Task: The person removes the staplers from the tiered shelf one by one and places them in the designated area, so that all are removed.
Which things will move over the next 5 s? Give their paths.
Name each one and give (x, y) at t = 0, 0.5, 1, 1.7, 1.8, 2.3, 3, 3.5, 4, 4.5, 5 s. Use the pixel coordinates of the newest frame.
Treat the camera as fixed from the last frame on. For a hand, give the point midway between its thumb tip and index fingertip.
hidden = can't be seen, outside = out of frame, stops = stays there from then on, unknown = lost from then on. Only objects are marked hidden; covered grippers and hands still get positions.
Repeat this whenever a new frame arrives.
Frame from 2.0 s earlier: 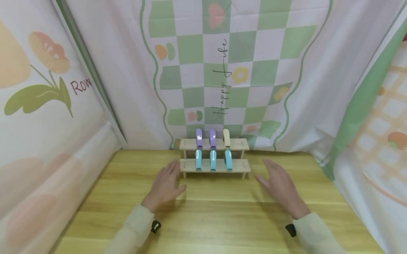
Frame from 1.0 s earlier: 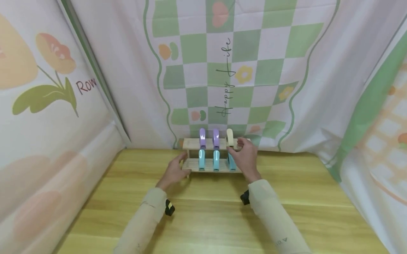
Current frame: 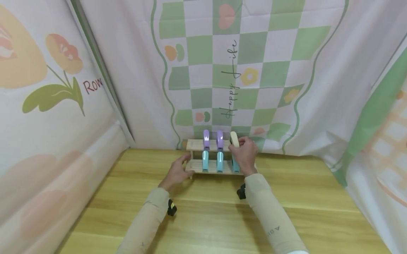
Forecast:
cream stapler: (235, 140) (249, 143) (271, 151) (275, 164) (274, 165) stops
purple stapler: (220, 140) (220, 140) (220, 140) (220, 140) (220, 140) (220, 140) (220, 140) (220, 140) (220, 138) (223, 139) (246, 140)
right hand: (243, 143) (258, 147) (280, 156) (283, 168) (283, 169) (282, 170) (274, 160) (241, 142) (227, 139) (231, 141) (253, 142)

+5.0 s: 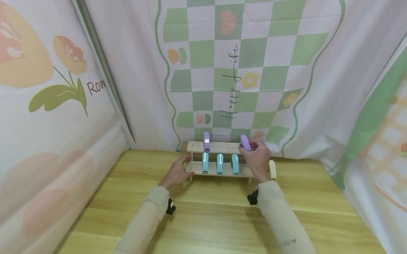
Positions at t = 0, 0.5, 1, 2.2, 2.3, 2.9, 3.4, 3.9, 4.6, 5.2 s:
purple stapler: (245, 143) (281, 147) (296, 159) (293, 170) stops
purple stapler: (207, 141) (207, 141) (207, 141) (207, 141) (207, 141) (207, 141) (207, 141) (207, 139) (212, 140) (253, 143)
right hand: (252, 145) (288, 149) (303, 162) (304, 168) (303, 163) (254, 141) (220, 140) (215, 140) (220, 141) (260, 145)

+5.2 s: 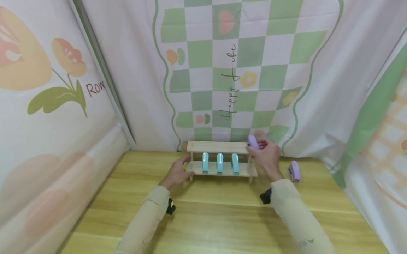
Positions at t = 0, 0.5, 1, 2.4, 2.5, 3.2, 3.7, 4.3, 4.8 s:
purple stapler: (253, 143) (299, 153) (314, 162) (314, 172) stops
light blue stapler: (235, 163) (235, 163) (235, 163) (235, 163) (235, 163) (235, 163) (235, 162) (241, 164) (266, 174)
right hand: (260, 144) (307, 156) (322, 164) (315, 161) (306, 160) (249, 161) (242, 161) (248, 164) (275, 175)

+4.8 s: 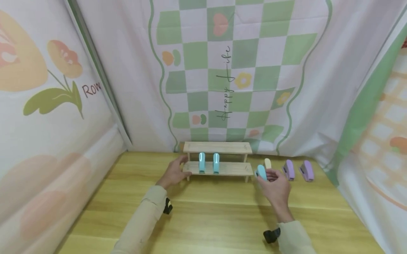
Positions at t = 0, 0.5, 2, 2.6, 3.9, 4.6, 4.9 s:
light blue stapler: (261, 173) (273, 186) (276, 191) stops
light blue stapler: (216, 163) (216, 163) (216, 163) (217, 161) (252, 172) (298, 181) (299, 188)
right hand: (270, 174) (283, 185) (240, 165) (224, 160) (261, 172) (307, 181) (310, 185)

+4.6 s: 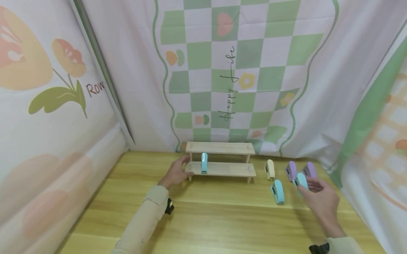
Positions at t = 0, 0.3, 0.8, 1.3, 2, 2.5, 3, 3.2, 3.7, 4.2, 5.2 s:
light blue stapler: (301, 183) (302, 190) (302, 193) stops
light blue stapler: (204, 162) (204, 162) (204, 162) (204, 162) (204, 162) (204, 162) (204, 161) (204, 161) (215, 165) (258, 169) (326, 189)
right hand: (310, 183) (313, 187) (312, 189) (309, 181) (251, 168) (217, 162) (211, 159) (211, 159) (223, 164) (266, 169) (337, 184)

